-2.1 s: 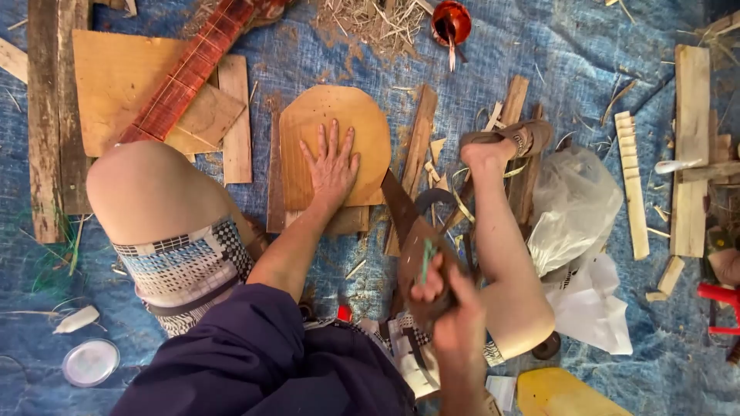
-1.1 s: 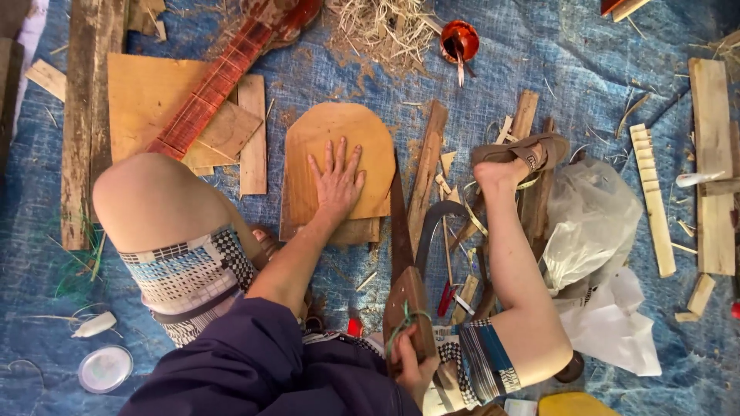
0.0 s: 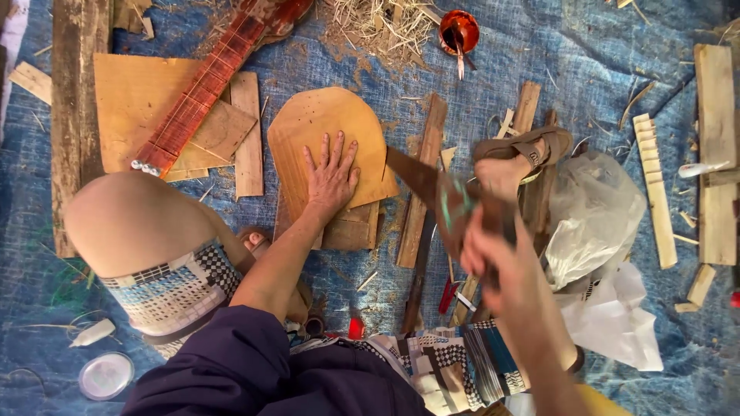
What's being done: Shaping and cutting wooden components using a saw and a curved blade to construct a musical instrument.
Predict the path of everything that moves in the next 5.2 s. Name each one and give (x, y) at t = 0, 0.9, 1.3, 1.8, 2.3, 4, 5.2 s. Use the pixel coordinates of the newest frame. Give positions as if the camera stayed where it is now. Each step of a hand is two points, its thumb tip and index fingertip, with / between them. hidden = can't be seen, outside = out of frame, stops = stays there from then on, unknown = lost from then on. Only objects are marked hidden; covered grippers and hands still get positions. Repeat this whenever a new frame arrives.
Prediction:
rounded yellow wooden board: (332, 150) (332, 140) (325, 139) (335, 143) (323, 128) (349, 188) (450, 226)
hand saw with wooden handle: (449, 206) (482, 225) (453, 111) (438, 262) (456, 339) (468, 205) (468, 205)
small wooden plank stool: (345, 226) (345, 226) (345, 226) (345, 226) (345, 226) (345, 226) (338, 187)
left hand: (357, 170)/(353, 141) (358, 174)/(359, 145) (353, 174)/(355, 146) (289, 143)/(285, 139) (263, 114)/(259, 84) (280, 161)/(275, 155) (306, 167)/(289, 154)
right hand: (475, 233)/(467, 218) (535, 222)/(510, 181) (542, 14)/(517, 41) (455, 286)/(459, 271) (478, 343)/(479, 322) (409, 242)/(457, 206) (475, 267)/(479, 265)

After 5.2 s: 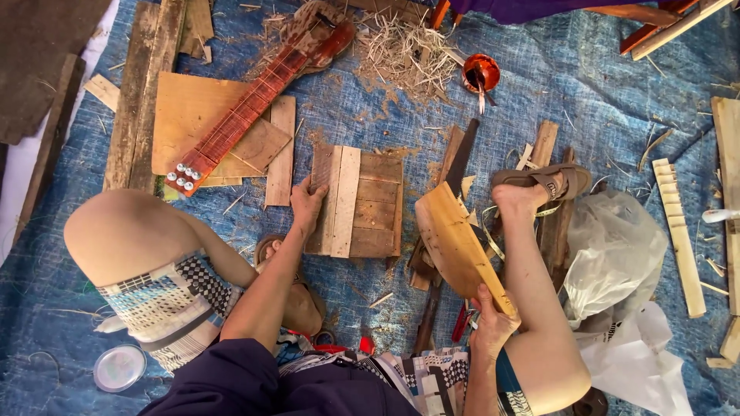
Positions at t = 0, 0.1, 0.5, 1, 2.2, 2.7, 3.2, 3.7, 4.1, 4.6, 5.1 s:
rounded yellow wooden board: (460, 246) (462, 242) (453, 223) (349, 183) (355, 176) (390, 161) (400, 159) (397, 176) (403, 139) (400, 141) (392, 138)
small wooden plank stool: (355, 202) (357, 201) (312, 180) (253, 166) stops
long-handled curved blade: (431, 303) (431, 303) (431, 303) (431, 303) (443, 234) (447, 207) (421, 199) (404, 165) (380, 179) (364, 199) (356, 202)
left hand: (328, 187)/(314, 176) (326, 185)/(316, 176) (276, 164)/(272, 162) (358, 162)/(325, 144) (355, 156)/(327, 149) (419, 172)/(396, 169) (421, 220)/(411, 214) (400, 171)/(394, 173) (384, 184)/(380, 185) (376, 208)/(378, 197) (368, 211)/(365, 206)
right hand: (484, 288)/(488, 287) (487, 283)/(489, 284) (476, 263)/(481, 263) (365, 232)/(372, 220) (430, 234)/(430, 224) (428, 199)/(422, 198) (446, 209)/(432, 195) (430, 200)/(433, 196) (436, 192)/(438, 183) (427, 193)/(429, 186) (419, 192)/(419, 187)

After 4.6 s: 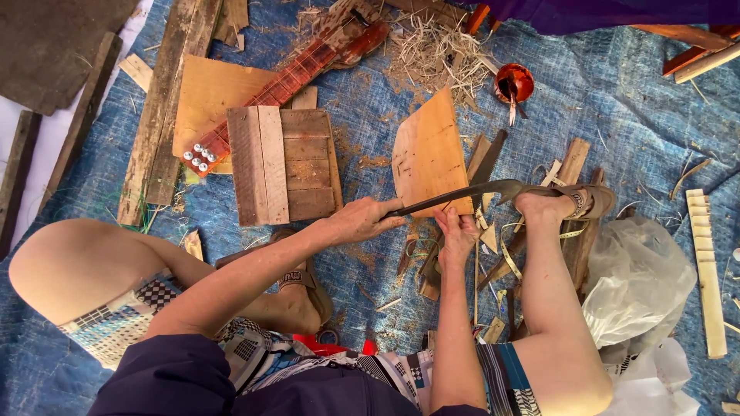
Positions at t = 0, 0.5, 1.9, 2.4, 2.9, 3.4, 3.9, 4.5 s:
rounded yellow wooden board: (431, 156) (424, 153) (425, 151) (432, 159) (432, 159) (430, 160) (384, 151) (357, 146)
long-handled curved blade: (399, 211) (387, 214) (383, 213) (380, 214) (377, 219) (366, 216) (329, 213) (304, 215)
left hand: (402, 221)/(405, 209) (394, 222)/(391, 217) (390, 220)/(386, 215) (386, 222)/(377, 216) (383, 227)/(372, 221) (375, 222)/(368, 219) (336, 222)/(326, 218) (314, 220)/(312, 213)
right hand: (453, 210)/(455, 204) (445, 208)/(445, 204) (435, 205)/(436, 205) (620, 353)/(631, 337) (547, 371)/(560, 357) (418, 198)/(428, 202) (388, 197)/(390, 215) (370, 194)/(373, 199)

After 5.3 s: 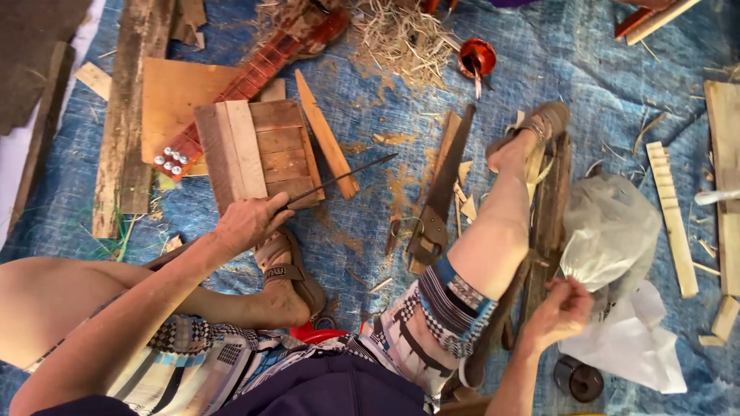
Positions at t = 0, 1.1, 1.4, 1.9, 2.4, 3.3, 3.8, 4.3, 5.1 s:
long-handled curved blade: (277, 208) (278, 207) (275, 212) (283, 222) (279, 208) (274, 201) stops
claw hammer with wooden handle: hidden (618, 265) (394, 240) (378, 237) (382, 241) (378, 231) (363, 217) (366, 247) (388, 230)
left hand: (289, 213)/(275, 208) (287, 212)/(277, 206) (291, 213)/(282, 206) (296, 219)/(294, 208) (297, 211)/(290, 202) (290, 200)/(284, 194) (295, 201)/(287, 199) (297, 200)/(281, 194) (290, 194)/(283, 186)
right hand: (560, 287)/(560, 284) (559, 290)/(588, 275) (401, 256)/(407, 234) (369, 231)/(393, 216) (385, 240)/(395, 229) (386, 235)/(397, 216) (367, 216)/(375, 213) (375, 240)/(385, 215) (394, 235)/(408, 218)

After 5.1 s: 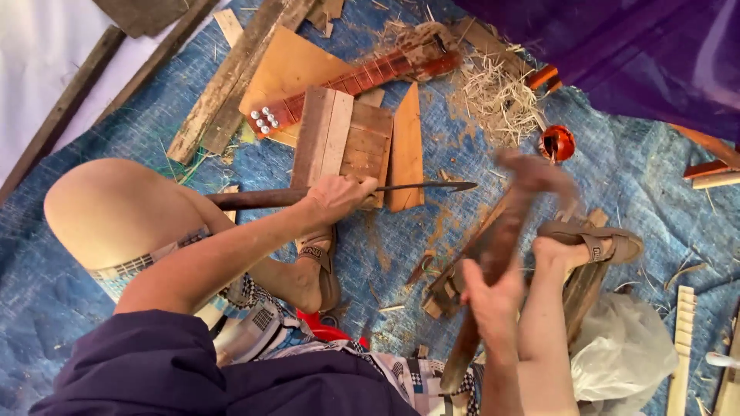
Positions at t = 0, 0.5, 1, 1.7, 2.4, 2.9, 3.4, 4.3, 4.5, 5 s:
rounded yellow wooden board: (406, 150) (406, 150) (406, 150) (406, 150) (406, 150) (406, 150) (425, 165) (419, 134) (411, 132) (409, 134)
long-handled curved blade: (353, 192) (356, 197) (356, 189) (340, 182) (353, 187) (355, 187) (347, 184) (349, 150) (351, 172) (353, 188)
claw hammer with wooden handle: (495, 263) (457, 279) (441, 274) (482, 298) (458, 309) (415, 319) stops
left hand: (365, 192)/(362, 183) (364, 191)/(363, 186) (370, 192)/(371, 185) (366, 183)/(364, 181) (384, 197)/(376, 193) (382, 195)/(379, 192) (377, 196)/(371, 182) (372, 157)/(363, 152) (367, 176)/(360, 172) (367, 192)/(365, 186)
right hand: (466, 267)/(483, 257) (437, 273)/(449, 262) (428, 268)/(435, 259) (456, 296)/(470, 289) (454, 290)/(461, 288) (414, 291)/(431, 289) (398, 201)/(412, 204) (410, 181)/(408, 196) (405, 183)/(407, 189) (399, 186)/(404, 188)

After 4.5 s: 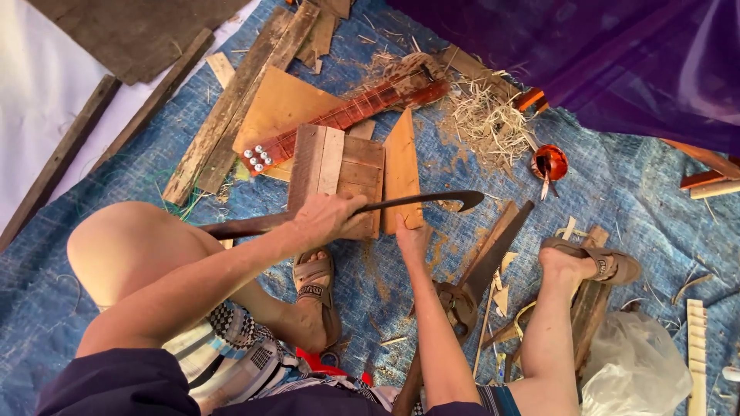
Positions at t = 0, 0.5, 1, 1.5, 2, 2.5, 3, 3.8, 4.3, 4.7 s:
long-handled curved blade: (345, 211) (348, 226) (349, 226) (348, 228) (345, 229) (348, 235) (345, 228) (342, 230) (340, 226) (342, 224)
claw hammer with wooden handle: (419, 364) (419, 364) (419, 364) (419, 364) (419, 364) (426, 357) (456, 312) (432, 304) (442, 284) (502, 310)
left hand: (361, 214)/(354, 211) (362, 229)/(360, 223) (365, 228)/(361, 223) (366, 230)/(354, 230) (362, 231)/(351, 229) (364, 237)/(352, 234) (365, 233)/(351, 229) (360, 229)/(348, 226) stops
right hand: (400, 216)/(403, 222) (395, 219)/(400, 220) (394, 220)/(400, 221) (395, 221)/(399, 225) (412, 266)/(438, 252) (438, 300)/(432, 304) (458, 270)/(468, 257) (418, 274)/(431, 268) (427, 262)/(441, 260) (481, 272)/(508, 242)

